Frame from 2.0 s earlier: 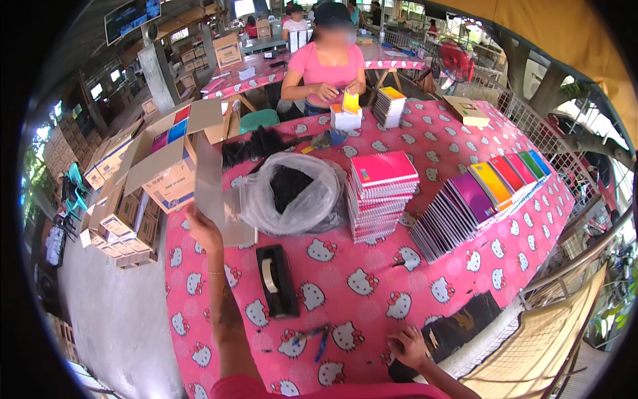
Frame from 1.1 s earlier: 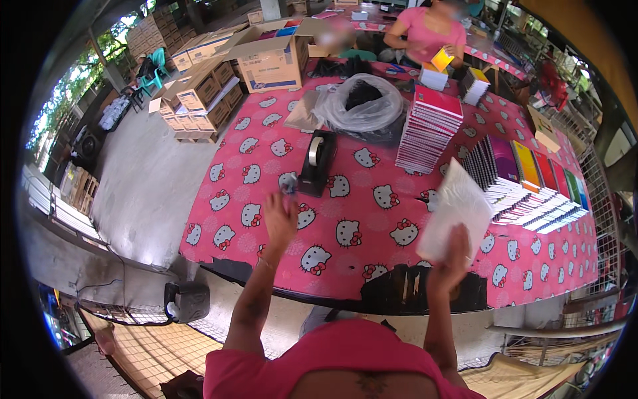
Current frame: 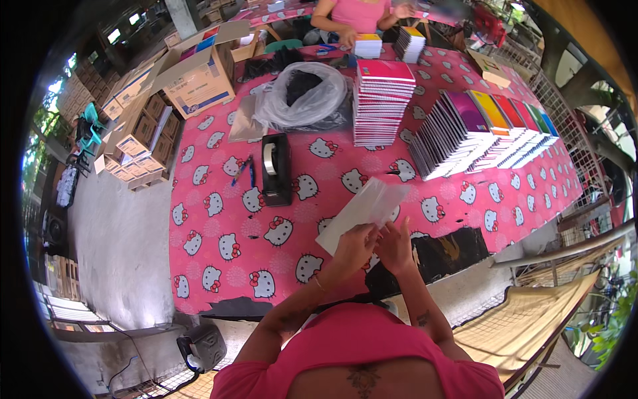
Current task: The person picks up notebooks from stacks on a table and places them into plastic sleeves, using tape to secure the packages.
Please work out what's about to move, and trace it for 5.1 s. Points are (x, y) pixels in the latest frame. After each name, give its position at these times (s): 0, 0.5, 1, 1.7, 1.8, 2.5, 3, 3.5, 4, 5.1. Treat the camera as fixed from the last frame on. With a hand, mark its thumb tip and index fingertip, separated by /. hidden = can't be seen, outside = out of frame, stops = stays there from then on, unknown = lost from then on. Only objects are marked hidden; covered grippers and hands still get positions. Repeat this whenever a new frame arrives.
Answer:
stack of clear plastic sheets: (359, 217) (367, 225) (371, 225) (365, 222) (365, 220) (361, 221) stops
blue spiral notebook: (549, 124) (549, 124) (549, 124) (549, 124) (549, 124) (549, 124) (549, 124) (549, 124) (549, 124) (567, 154)
left hand: (382, 237)/(378, 225) (393, 249)/(385, 233) (392, 245)/(386, 235) (329, 183)/(327, 180) (324, 179)/(323, 175) (347, 185)/(345, 166) (288, 190)/(262, 181) (289, 193)/(264, 196) (313, 182)/(282, 176) (542, 130)/(544, 127)
right hand: (409, 217)/(380, 215) (402, 233)/(388, 232) (399, 236)/(394, 236) (404, 243)/(403, 239) (404, 245)/(403, 240) (383, 224)/(387, 206) (374, 241)/(383, 206) (372, 243)/(381, 206) (439, 208)/(443, 204) (566, 166)/(571, 163)

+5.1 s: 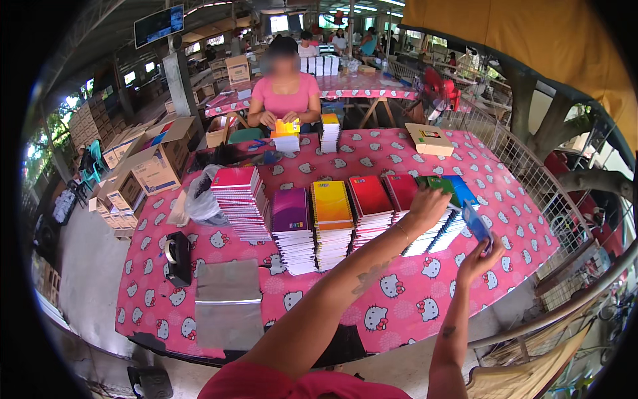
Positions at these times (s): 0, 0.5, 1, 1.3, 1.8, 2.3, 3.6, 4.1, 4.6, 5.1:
blue spiral notebook: (477, 225) (359, 319) (371, 320) (371, 320) (371, 320) (371, 320) hidden hidden hidden hidden
green spiral notebook: (442, 189) (408, 245) (355, 316) (355, 316) (355, 316) (355, 316) hidden hidden hidden hidden
red spiral notebook: (370, 196) (370, 196) (370, 196) (377, 204) (361, 313) hidden hidden hidden hidden hidden
yellow spiral notebook: (331, 201) (331, 201) (331, 201) (340, 203) (349, 326) (373, 317) stops
red spiral notebook: hidden hidden hidden (373, 194) (373, 194) (381, 202) (365, 302) stops
green spiral notebook: hidden (439, 192) (439, 192) (439, 192) (439, 192) (439, 192) (400, 298) (379, 304) stops
pink spiral notebook: (403, 192) (403, 192) (403, 192) (403, 192) (403, 192) (403, 192) (415, 205) (365, 306) stops
purple spiral notebook: (290, 209) (290, 209) (290, 209) (290, 209) (290, 209) (290, 209) (290, 209) (290, 209) (287, 247) (331, 276)
blue spiral notebook: (461, 190) (461, 190) (461, 190) (461, 190) (461, 190) (461, 190) (461, 190) (461, 190) (461, 190) (479, 197)
green spiral notebook: hidden hidden hidden hidden hidden hidden (439, 197) (439, 197) (439, 197) (469, 220)
left hand: (441, 203)/(446, 198) (358, 299)/(353, 292) (329, 238)/(323, 216) (340, 233)/(338, 216) (354, 293)/(343, 295) (382, 212)/(382, 198) (398, 212)/(407, 199) (334, 289)/(334, 272) (272, 255)/(264, 234) (319, 276)/(321, 262)
right hand: (488, 240)/(495, 233) (362, 333)/(362, 326) (373, 228)/(368, 204) (401, 221)/(399, 209) (383, 306)/(379, 302) (420, 209)/(414, 201) (410, 296)/(407, 294) (417, 264)/(426, 245) (463, 214)/(469, 195) (493, 202)/(501, 197)

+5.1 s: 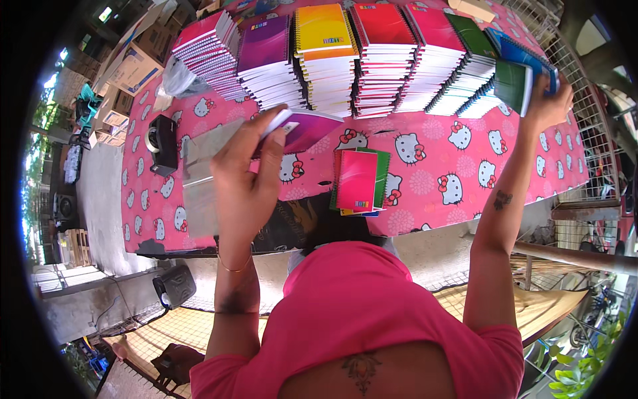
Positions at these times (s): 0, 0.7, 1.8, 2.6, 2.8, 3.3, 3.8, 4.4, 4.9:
purple spiral notebook: (302, 130) (355, 180) hidden hidden hidden hidden hidden hidden hidden
blue spiral notebook: (528, 62) (383, 174) hidden hidden hidden hidden hidden hidden hidden
green spiral notebook: (512, 86) (439, 123) stops
bundle of assorted spiral notebooks: hidden hidden (197, 207) (202, 206) (201, 195) (220, 176) (212, 177) stops
left hand: (278, 132)/(280, 109) (350, 207)/(351, 191) (213, 223)/(193, 197) (221, 223)/(203, 190) (201, 195)/(184, 183) (206, 164)/(208, 181) (225, 215)/(225, 204) (211, 228)/(209, 223) (211, 230)/(209, 224)
right hand: (546, 76)/(557, 75) (409, 159)/(409, 148) (206, 225)/(212, 178) (209, 221)/(215, 190) (235, 203)/(224, 168) (245, 171)/(253, 157) (259, 171)/(258, 166) (246, 226)/(242, 220) (239, 221)/(238, 217)

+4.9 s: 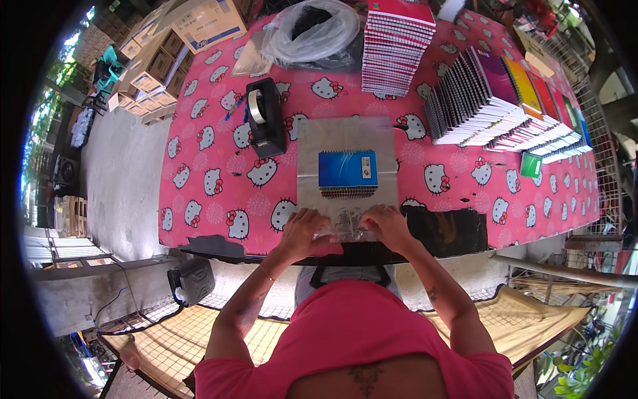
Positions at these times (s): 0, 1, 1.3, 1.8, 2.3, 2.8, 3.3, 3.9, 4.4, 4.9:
single clear plastic sheet: (347, 188) (347, 173) (351, 170) (352, 166) (353, 162) (350, 162) (351, 170) (347, 175) (345, 174) (341, 173)
left hand: (325, 232)/(327, 225) (328, 145)/(328, 141) (341, 135)/(340, 134) (348, 132)/(348, 128) (343, 127)/(343, 123) (347, 126)/(346, 121) (338, 155)/(342, 145) (346, 180)/(348, 173) (349, 187)/(347, 164) (258, 134)/(258, 134)
right hand: (366, 225)/(366, 221) (332, 209)/(333, 183) (337, 205)/(335, 183) (338, 206)/(333, 182) (337, 204)/(333, 180) (337, 204)/(332, 182) (337, 200)/(333, 178) (336, 210)/(334, 189) (360, 192)/(356, 170) (357, 194)/(355, 175)

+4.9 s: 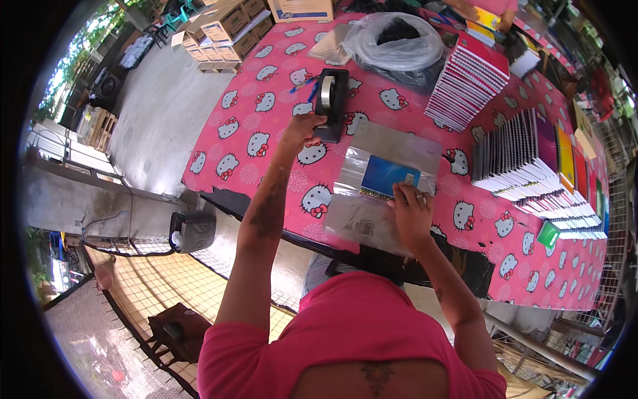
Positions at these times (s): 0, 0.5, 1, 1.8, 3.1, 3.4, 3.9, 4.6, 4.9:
bundle of assorted spiral notebooks: (389, 179) (393, 178) (392, 179) (391, 179) (395, 188) (394, 187) (394, 186) (392, 192) (394, 185)
single clear plastic sheet: (386, 180) (389, 179) (391, 180) (390, 182) (398, 189) (397, 188) (387, 187) (392, 190) (395, 183)
left hand: (323, 116)/(321, 116) (314, 139)/(311, 141) (390, 185)/(373, 185) (368, 189)/(368, 159) (322, 131)/(325, 133) (314, 135)/(314, 135) (366, 177)/(376, 173) (394, 179)/(406, 158) (391, 182)/(395, 143)
right hand: (392, 204)/(398, 187) (394, 204)/(400, 190) (389, 206)/(397, 190) (409, 197)/(411, 167) (376, 199)/(382, 179) (370, 198)/(379, 179) (392, 196)/(403, 171) (393, 215)/(391, 194) (412, 195)/(411, 174)

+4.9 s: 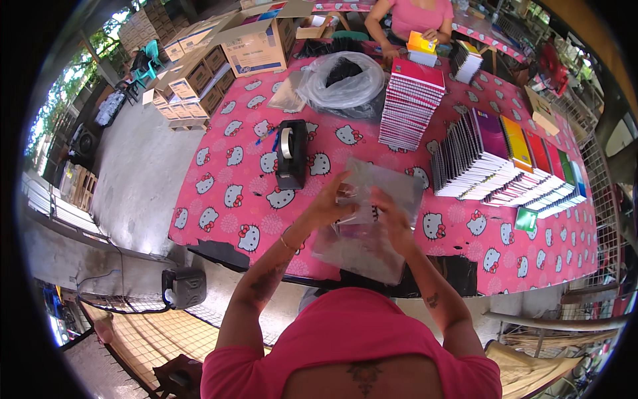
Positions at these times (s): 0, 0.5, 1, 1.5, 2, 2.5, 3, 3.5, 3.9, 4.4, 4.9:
left hand: (355, 210)/(352, 175) (352, 206)/(352, 184) (359, 202)/(372, 202) (356, 199)/(375, 198) (355, 194)/(347, 165) (351, 219)/(354, 197) (354, 212)/(355, 203) (285, 169)/(284, 170) (279, 184)/(277, 185) (350, 204)/(351, 202) (368, 224)/(354, 185)
right hand: (374, 217)/(370, 199) (368, 198)/(363, 179) (368, 213)/(365, 196) (367, 211)/(363, 196) (366, 199)/(363, 182) (367, 226)/(362, 201) (363, 220)/(364, 199) (362, 212)/(371, 193) (369, 212)/(376, 194) (364, 212)/(372, 192) (372, 216)/(381, 196)

